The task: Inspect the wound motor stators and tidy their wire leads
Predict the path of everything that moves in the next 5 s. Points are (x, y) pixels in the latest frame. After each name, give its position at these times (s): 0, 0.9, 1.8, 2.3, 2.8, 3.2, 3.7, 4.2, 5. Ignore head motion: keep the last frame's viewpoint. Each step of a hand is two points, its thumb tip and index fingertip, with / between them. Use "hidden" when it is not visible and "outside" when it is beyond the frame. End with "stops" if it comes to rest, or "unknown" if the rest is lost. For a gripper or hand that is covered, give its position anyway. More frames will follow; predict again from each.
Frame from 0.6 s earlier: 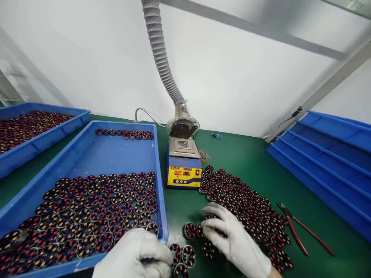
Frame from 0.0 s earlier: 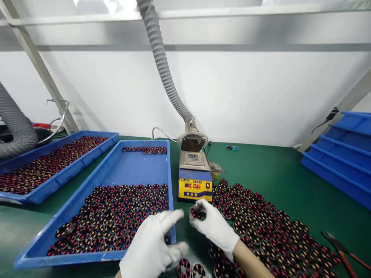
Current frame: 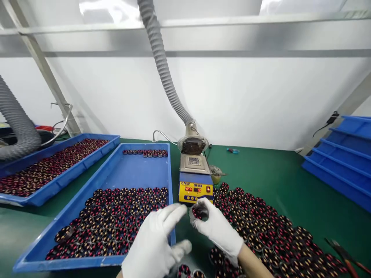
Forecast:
motor stator with red windings: (200, 212) (202, 189) (203, 192) (199, 186) (193, 189) (192, 186) (195, 187) (197, 187) (197, 190)
left hand: (179, 240)/(187, 215) (201, 193)/(201, 176) (200, 196)/(200, 184) (201, 192)/(202, 183) (196, 199)/(200, 178) (186, 187)/(193, 177) (188, 188)/(195, 183) (203, 204)/(202, 177) (179, 188)/(181, 175)
right hand: (193, 218)/(191, 213) (214, 190)/(203, 182) unknown

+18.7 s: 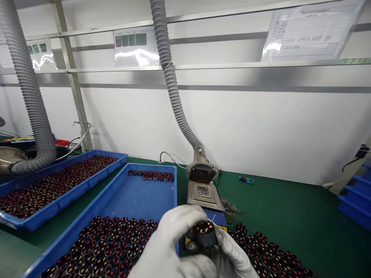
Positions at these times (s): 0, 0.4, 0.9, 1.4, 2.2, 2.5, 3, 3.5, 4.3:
motor stator with copper windings: (205, 233) (199, 235) (199, 233) (208, 231) (202, 240) (208, 240) (211, 244) (215, 246) (209, 234)
left hand: (200, 244)/(203, 213) (180, 220)/(186, 219) (177, 220)/(184, 208) (191, 239)/(197, 210) (187, 225)/(191, 229) (191, 247)/(201, 235) (199, 238)/(214, 241) (172, 229)/(173, 222) (195, 231)/(194, 200)
right hand: (215, 229)/(208, 223) (205, 235)/(196, 217) (205, 233)/(199, 216) (221, 231)/(202, 220) (211, 236)/(196, 219) (217, 240)/(204, 220) (215, 240)/(203, 222) (226, 245)/(206, 224) (205, 246)/(209, 226)

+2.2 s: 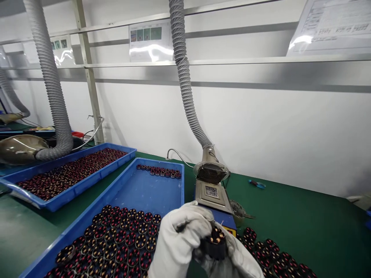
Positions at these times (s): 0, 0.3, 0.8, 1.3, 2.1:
motor stator with copper windings: (216, 242) (222, 242) (226, 247) (231, 250) (222, 236)
left hand: (200, 225)/(205, 229) (204, 247)/(216, 237) (213, 240)/(232, 245) (188, 227)/(188, 220) (212, 233)/(208, 200)
right hand: (226, 239)/(209, 219) (232, 243)/(216, 221) (230, 244)/(216, 223) (245, 250)/(220, 226) (218, 247)/(223, 228)

